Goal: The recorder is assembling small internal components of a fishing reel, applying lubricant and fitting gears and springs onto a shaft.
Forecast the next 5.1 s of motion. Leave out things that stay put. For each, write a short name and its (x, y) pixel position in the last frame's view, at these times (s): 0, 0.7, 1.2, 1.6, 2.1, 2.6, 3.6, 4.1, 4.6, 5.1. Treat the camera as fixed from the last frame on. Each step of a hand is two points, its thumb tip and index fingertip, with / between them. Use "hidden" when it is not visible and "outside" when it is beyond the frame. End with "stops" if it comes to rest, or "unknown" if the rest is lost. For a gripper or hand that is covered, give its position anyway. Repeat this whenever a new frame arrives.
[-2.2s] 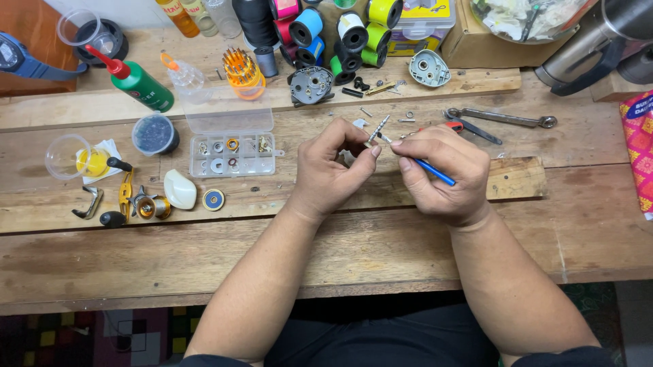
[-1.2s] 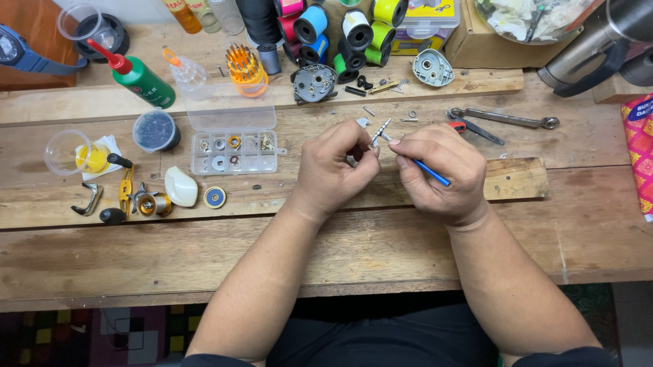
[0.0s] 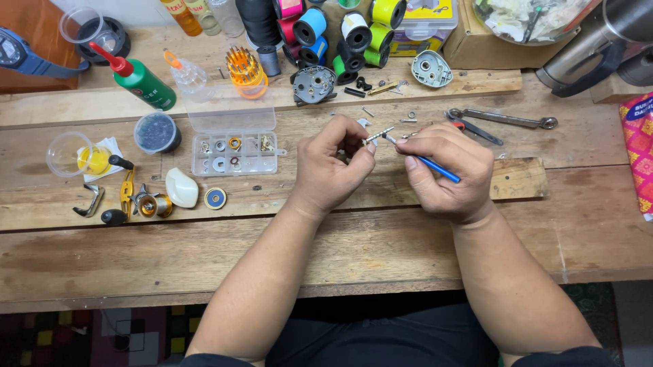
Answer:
blue-handled small brush: (420, 158) (433, 141) (426, 140) (431, 138) (433, 137) (430, 135) (429, 137) (433, 145) (422, 149) (421, 152)
metal worm shaft with gear: (379, 136) (380, 135) (387, 143) (391, 141) (392, 139) (391, 137) (379, 141) (375, 130) (380, 133) (380, 134)
left hand: (369, 145)/(365, 138) (371, 144)/(365, 137) (375, 149)/(370, 139) (377, 150)/(374, 131) (377, 147)/(375, 130) (377, 145)/(374, 126) (381, 145)/(376, 130) (378, 135)/(373, 119) (382, 142)/(380, 123) (380, 143)/(376, 124)
right hand: (409, 151)/(400, 148) (419, 134)/(409, 130) (408, 137)/(402, 133) (412, 134)/(408, 134) (411, 134)/(408, 133) (408, 132)/(406, 132) (414, 129)/(407, 129) (412, 138)/(413, 132) (401, 140)/(400, 138) (400, 143)/(397, 145)

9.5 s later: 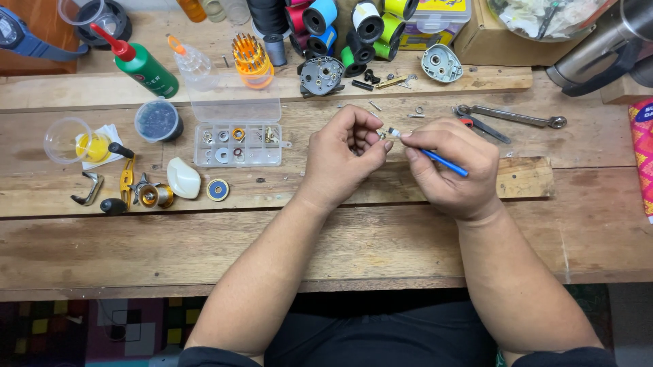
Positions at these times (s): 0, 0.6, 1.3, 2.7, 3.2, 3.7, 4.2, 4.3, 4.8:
blue-handled small brush: (428, 152) (426, 155) (424, 158) (429, 151) (419, 157) (420, 161) (424, 157) (417, 162) (424, 157)
right hand: (408, 142)/(405, 142) (406, 146)/(402, 146) (405, 149)/(401, 150) (410, 145)/(404, 143) (402, 151)/(397, 151) (399, 154)/(396, 155) (404, 149)/(400, 148) (397, 154)/(394, 154) (404, 147)/(401, 146)

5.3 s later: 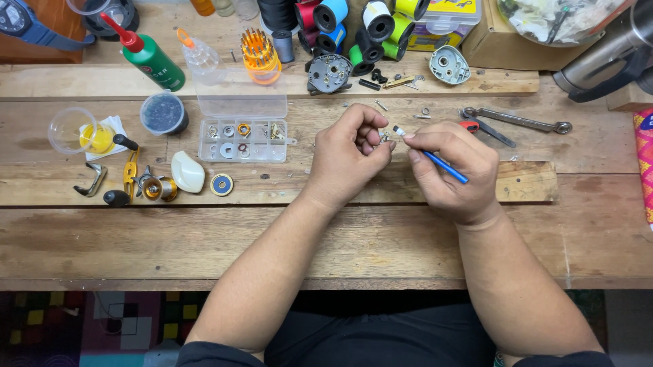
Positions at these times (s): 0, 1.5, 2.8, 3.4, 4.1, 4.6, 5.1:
blue-handled small brush: (430, 155) (426, 160) (437, 155) (438, 156) (439, 141) (424, 153) (428, 154)
left hand: (389, 145)/(384, 126) (388, 145)/(384, 126) (401, 145)/(397, 118) (399, 138)/(398, 112) (384, 123)/(390, 104) (395, 130)/(390, 107) (389, 127)/(382, 101)
right hand: (411, 146)/(407, 144) (407, 151)/(403, 150) (419, 147)/(414, 145) (420, 148)/(415, 146) (422, 133)/(411, 132) (398, 146)/(396, 148) (399, 147)/(403, 156)

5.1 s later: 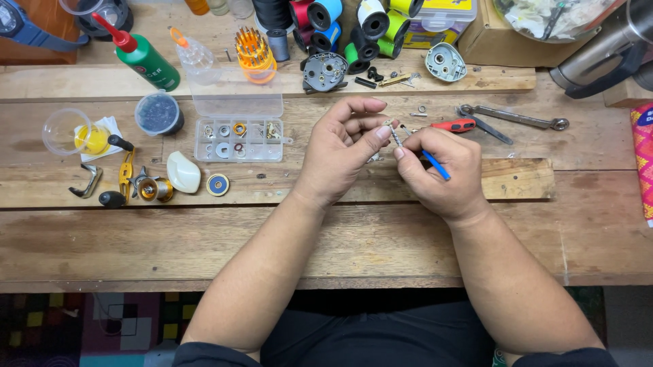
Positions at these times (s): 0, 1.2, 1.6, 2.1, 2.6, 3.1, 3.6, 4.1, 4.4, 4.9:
blue-handled small brush: (426, 154) (434, 140) (441, 137) (450, 135) (445, 139) (458, 138) (425, 154) stops
metal worm shaft with gear: (394, 137) (400, 141) (407, 140) (419, 134) (412, 139) (403, 122) (406, 122) (402, 118) (395, 111) (398, 114)
left hand: (388, 127)/(380, 101) (390, 146)/(400, 133) (390, 142)/(398, 126) (376, 137)/(388, 105) (393, 146)/(399, 123) (388, 134)/(390, 123) (390, 134)/(388, 130) (387, 133)/(389, 120) (381, 126)/(384, 115) (380, 127)/(389, 118)
right hand: (397, 146)/(402, 156) (406, 136)/(406, 136) (414, 137)/(416, 134) (419, 135)/(424, 132) (414, 139)/(418, 136) (445, 134)/(440, 114) (407, 154)/(405, 145) stops

